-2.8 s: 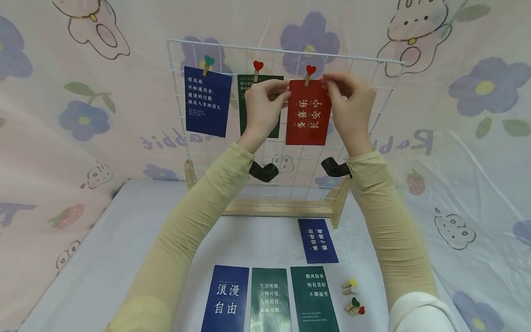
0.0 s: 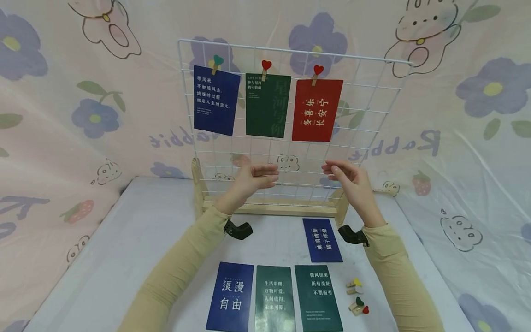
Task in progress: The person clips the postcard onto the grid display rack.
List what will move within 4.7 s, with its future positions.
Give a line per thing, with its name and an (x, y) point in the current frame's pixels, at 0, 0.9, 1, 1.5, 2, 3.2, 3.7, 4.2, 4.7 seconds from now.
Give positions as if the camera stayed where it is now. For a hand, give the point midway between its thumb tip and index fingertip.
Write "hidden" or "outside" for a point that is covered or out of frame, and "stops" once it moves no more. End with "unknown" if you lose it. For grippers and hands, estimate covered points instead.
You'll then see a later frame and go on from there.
left hand: (279, 174) (287, 217) (288, 220) (297, 228) (301, 228) (310, 227) (315, 230) (322, 231) (322, 234)
right hand: (332, 165) (341, 207) (340, 211) (349, 235) (360, 256) (363, 268) (362, 273) (358, 276) (356, 281)

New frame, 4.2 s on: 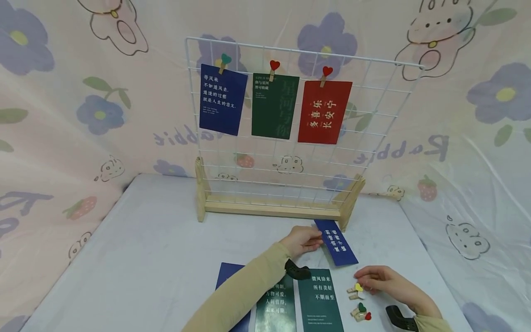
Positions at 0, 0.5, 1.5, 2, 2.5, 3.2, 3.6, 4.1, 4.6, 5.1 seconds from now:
blue postcard with sideways text: (336, 243) (335, 243) (327, 231) (304, 220) (295, 215) (293, 215) (289, 206) (289, 199) (301, 189) (316, 178)
yellow heart clothespin: (356, 288) (355, 289) (355, 285) (353, 275) (350, 256) (344, 241) (341, 237) (338, 230) (347, 209) (349, 191)
left hand: (325, 235) (326, 237) (313, 225) (291, 214) (283, 208) (282, 206) (276, 199) (276, 192) (287, 180) (301, 169)
right hand: (362, 281) (359, 286) (360, 287) (360, 277) (356, 255) (349, 239) (345, 233) (342, 228) (351, 207) (354, 190)

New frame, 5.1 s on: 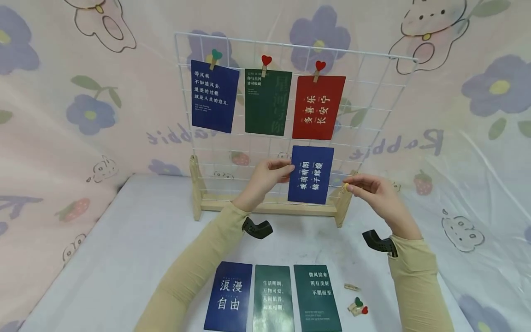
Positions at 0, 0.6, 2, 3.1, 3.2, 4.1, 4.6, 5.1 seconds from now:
blue postcard with sideways text: (310, 174) (329, 155) (355, 126) (364, 114) stops
yellow heart clothespin: (344, 187) (347, 166) (376, 113) (386, 78) (386, 77) (377, 76) (371, 77) (371, 76)
left hand: (296, 166) (315, 146) (342, 118) (351, 105) (350, 105) (349, 102) stops
right hand: (349, 186) (354, 162) (386, 106) (397, 68) (396, 67) (387, 65) (381, 65) (379, 63)

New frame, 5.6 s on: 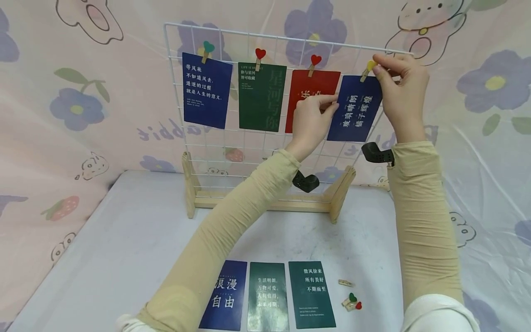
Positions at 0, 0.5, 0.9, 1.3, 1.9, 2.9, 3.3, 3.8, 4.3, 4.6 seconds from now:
left hand: (342, 99) (339, 102) (333, 108) (307, 135) (259, 168) (223, 214) (213, 228) (205, 240) (208, 247) (211, 256)
right hand: (380, 57) (387, 60) (390, 76) (377, 106) (363, 144) (350, 203) (344, 228) (347, 248) (348, 259) (346, 263)

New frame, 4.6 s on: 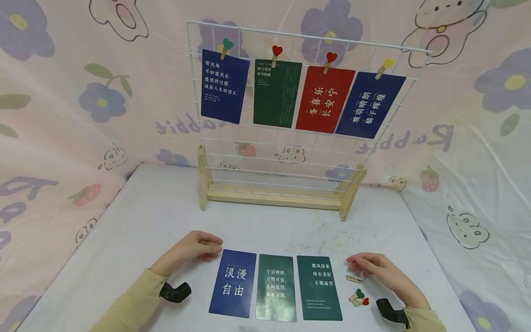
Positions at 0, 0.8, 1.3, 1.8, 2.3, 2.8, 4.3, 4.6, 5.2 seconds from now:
blue postcard with four large characters: (234, 283) (233, 282) (233, 284) (231, 276) (231, 273) (232, 271) (238, 259) stops
white heart clothespin: (353, 279) (353, 279) (353, 279) (354, 279) (353, 279) (352, 278) (347, 263) (344, 257) (342, 247)
left hand: (222, 248) (226, 254) (225, 257) (221, 251) (221, 247) (225, 243) (226, 239) stops
right hand: (355, 262) (355, 264) (355, 264) (361, 272) (360, 274) (359, 278) (353, 262) (351, 256) (346, 245)

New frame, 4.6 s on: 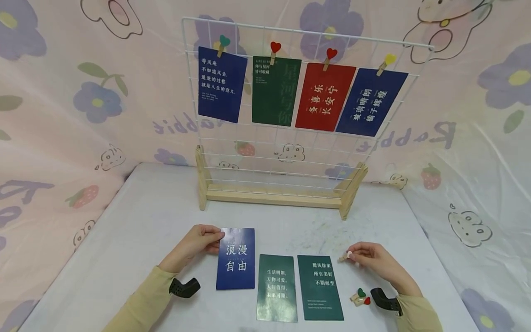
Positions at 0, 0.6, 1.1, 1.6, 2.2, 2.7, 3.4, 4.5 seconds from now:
blue postcard with four large characters: (236, 258) (235, 257) (235, 253) (238, 246) (237, 232) (237, 224) (236, 209) (238, 183)
white heart clothespin: (345, 256) (343, 247) (333, 242) (321, 238) (307, 227) (297, 217) (281, 203) (264, 184)
left hand: (226, 238) (225, 235) (225, 233) (226, 227) (226, 211) (224, 205) (221, 193) (223, 166)
right hand: (352, 256) (347, 245) (338, 239) (326, 234) (312, 222) (299, 212) (285, 199) (268, 181)

